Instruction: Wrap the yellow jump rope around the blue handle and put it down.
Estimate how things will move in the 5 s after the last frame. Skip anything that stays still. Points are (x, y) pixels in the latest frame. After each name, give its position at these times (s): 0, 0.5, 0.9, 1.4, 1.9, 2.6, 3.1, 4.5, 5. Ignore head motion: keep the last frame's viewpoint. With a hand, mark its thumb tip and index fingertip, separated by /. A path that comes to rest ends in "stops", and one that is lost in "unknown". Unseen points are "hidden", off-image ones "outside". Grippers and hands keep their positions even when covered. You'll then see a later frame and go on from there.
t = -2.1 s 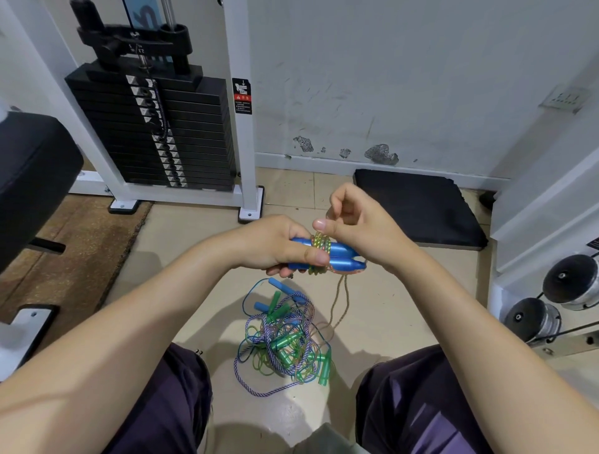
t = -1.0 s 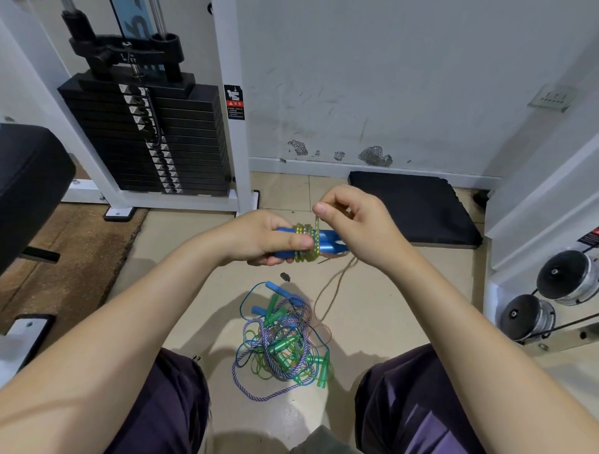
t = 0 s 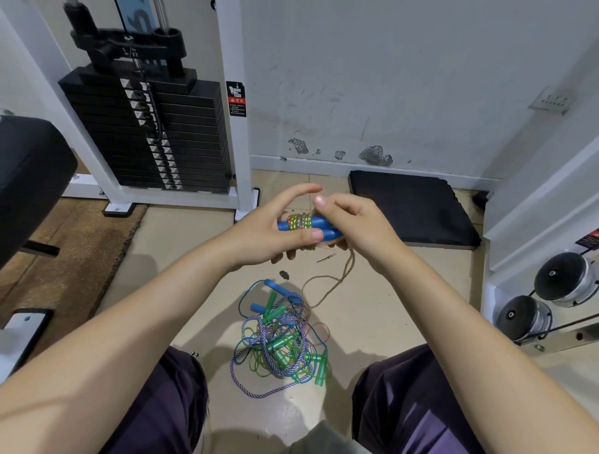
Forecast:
yellow jump rope with blue handles: (301, 225) (280, 187) (279, 203) (301, 234) (302, 244) (272, 181) (257, 176) (288, 206) (258, 180)
left hand: (321, 233)/(321, 194) (283, 173)/(289, 168) (293, 200)/(291, 198) (325, 235)/(319, 233) (319, 242)/(324, 234) (280, 176)/(281, 165) (270, 180)/(265, 160) (295, 190)/(295, 181) (276, 187)/(258, 170)
right hand: (315, 198)/(313, 217) (309, 212)/(300, 221) (302, 224)/(309, 231) (312, 220)/(314, 217) (313, 223)/(320, 223) (311, 221)/(308, 225) (302, 214)/(298, 230) (311, 216)/(302, 202) (303, 222)/(309, 239)

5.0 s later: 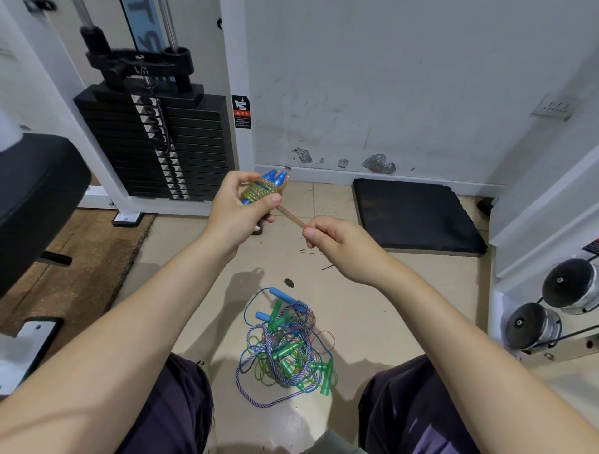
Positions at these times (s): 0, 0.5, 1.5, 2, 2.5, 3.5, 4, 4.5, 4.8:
yellow jump rope with blue handles: (262, 190) (311, 244) (244, 195) (295, 215) (252, 196) (285, 213) (292, 220) stops
left hand: (280, 197)/(262, 181) (326, 232)/(317, 224) (245, 181)/(252, 188) (299, 201)/(306, 204) (256, 182)/(259, 185) (292, 205)/(294, 204) (307, 220)/(310, 209) (313, 226)/(308, 214) (310, 227)/(310, 214)
right hand: (307, 230)/(312, 247) (338, 202)/(336, 222) (337, 231)/(350, 234) (313, 246)/(309, 245) (346, 211)/(334, 208) (351, 191)/(349, 187) (327, 212)/(328, 205) (315, 219)/(324, 216) (320, 216)/(327, 216)

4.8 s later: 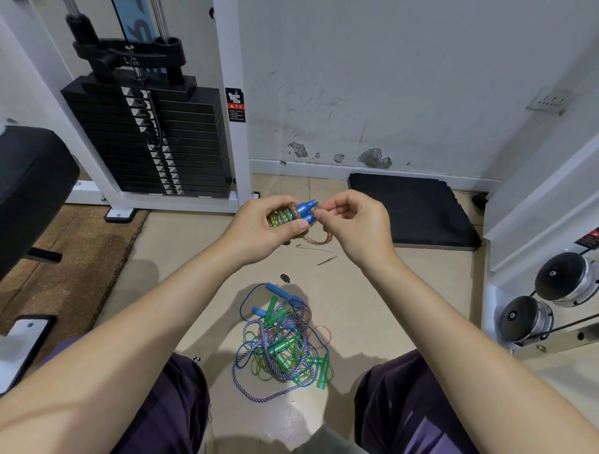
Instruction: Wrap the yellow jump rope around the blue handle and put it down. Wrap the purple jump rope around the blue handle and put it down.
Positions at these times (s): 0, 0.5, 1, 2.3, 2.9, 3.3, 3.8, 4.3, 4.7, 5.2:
yellow jump rope with blue handles: (286, 216) (291, 230) (245, 209) (265, 241) (273, 263) (273, 266) (262, 269) (259, 279) stops
purple jump rope with blue handles: (277, 344) (277, 344) (277, 344) (277, 344) (277, 344) (277, 344) (278, 333) (293, 295) (313, 257) (302, 244)
left hand: (305, 222)/(305, 209) (302, 224)/(311, 214) (266, 194)/(271, 198) (281, 236)/(272, 232) (276, 261)/(272, 259) (274, 262)/(272, 263) (266, 269)/(260, 267) (289, 235)/(282, 247) (305, 216)/(273, 220) (308, 219)/(312, 226)
right hand: (316, 211)/(322, 210) (309, 221)/(314, 214) (382, 185)/(383, 191) (343, 196)/(351, 208) (317, 249)/(322, 256) (300, 257)/(307, 253) (285, 298)/(291, 293) (298, 258)/(303, 249) (332, 216)/(324, 231) (306, 273)/(304, 274)

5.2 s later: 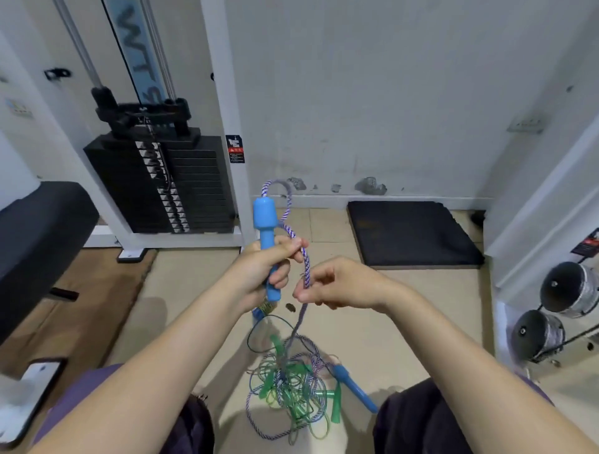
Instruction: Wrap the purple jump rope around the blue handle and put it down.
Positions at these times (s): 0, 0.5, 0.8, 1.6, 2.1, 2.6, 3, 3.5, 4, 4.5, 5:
purple jump rope with blue handles: (295, 267) (304, 272) (286, 261) (280, 263) (299, 273) (272, 265) (272, 262) (300, 279) (279, 274) (291, 276) (286, 281)
left hand: (298, 243)/(303, 250) (311, 269)/(315, 274) (291, 236)/(301, 241) (287, 237)/(299, 246) (301, 281)/(303, 285) (271, 230)/(281, 231) (268, 229)/(280, 229) (302, 295)/(302, 298) (286, 244)/(293, 249) (295, 284)/(303, 284) (290, 246)/(296, 249)
right hand: (300, 294)/(300, 296) (333, 218)/(323, 228) (303, 296)/(303, 302) (295, 304)/(288, 308) (321, 226)/(305, 232) (292, 295)/(297, 269) (294, 298)/(288, 303) (336, 210)/(321, 220) (298, 319)/(290, 317) (313, 243)/(304, 251) (308, 292)/(300, 280)

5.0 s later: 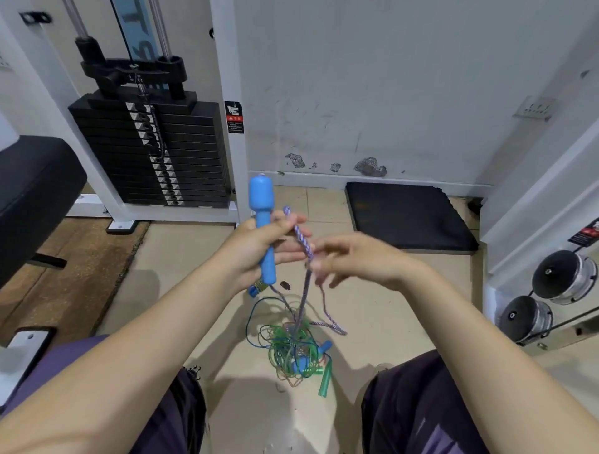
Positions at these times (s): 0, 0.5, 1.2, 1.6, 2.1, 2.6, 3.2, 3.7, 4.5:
purple jump rope with blue handles: (290, 255) (299, 252) (292, 251) (304, 246) (298, 253) (303, 264) (306, 248) (295, 241) (285, 252)
tangle of green-handled jump ropes: (294, 350) (294, 350) (311, 345) (305, 320) (309, 327) (300, 323) (314, 293) (292, 273) (290, 300)
left hand: (295, 218)/(301, 222) (305, 252)/(311, 252) (300, 221)/(311, 221) (308, 255)/(302, 260) (317, 253)/(316, 260) (311, 257)/(306, 266) (310, 253)/(297, 249) (277, 225)/(267, 229) (294, 230)/(299, 239)
right hand: (312, 267)/(303, 255) (331, 215)/(324, 224) (319, 248)/(316, 259) (348, 199)/(337, 198) (318, 242)/(313, 238) (318, 253)/(319, 260) (347, 212)/(346, 222) (356, 231)/(351, 233) (309, 259)/(322, 248)

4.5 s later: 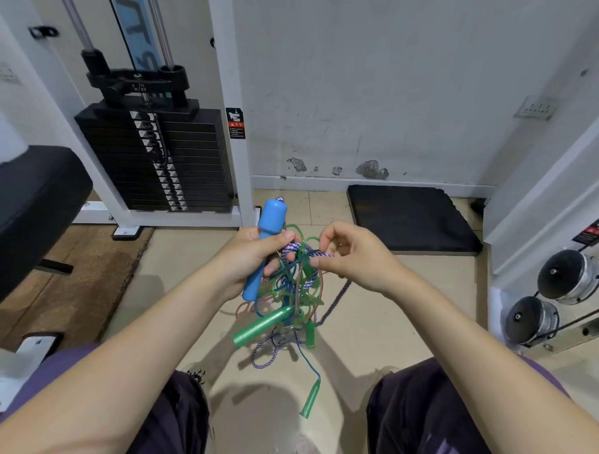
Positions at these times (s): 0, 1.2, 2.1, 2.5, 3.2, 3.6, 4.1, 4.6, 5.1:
purple jump rope with blue handles: (285, 255) (287, 256) (294, 249) (293, 240) (289, 250) (287, 262) (285, 271) (286, 268) (281, 263)
tangle of green-handled jump ropes: (288, 300) (286, 302) (284, 293) (292, 284) (290, 295) (288, 306) (302, 316) (300, 313) (281, 314)
left hand: (295, 233)/(299, 242) (299, 256)/(281, 229) (290, 247)/(281, 245) (275, 243)/(256, 250) (283, 248)/(274, 253) (290, 243)/(277, 252) (290, 255)/(277, 262) (292, 249)/(279, 264) (273, 237)/(265, 248)
right hand: (310, 262)/(322, 251) (310, 253)/(308, 240) (336, 222)/(357, 246) (356, 201)/(359, 216) (342, 227)/(347, 241) (314, 261)/(319, 272) (312, 268)/(318, 274) (310, 276)/(325, 269) (314, 246)/(323, 244)

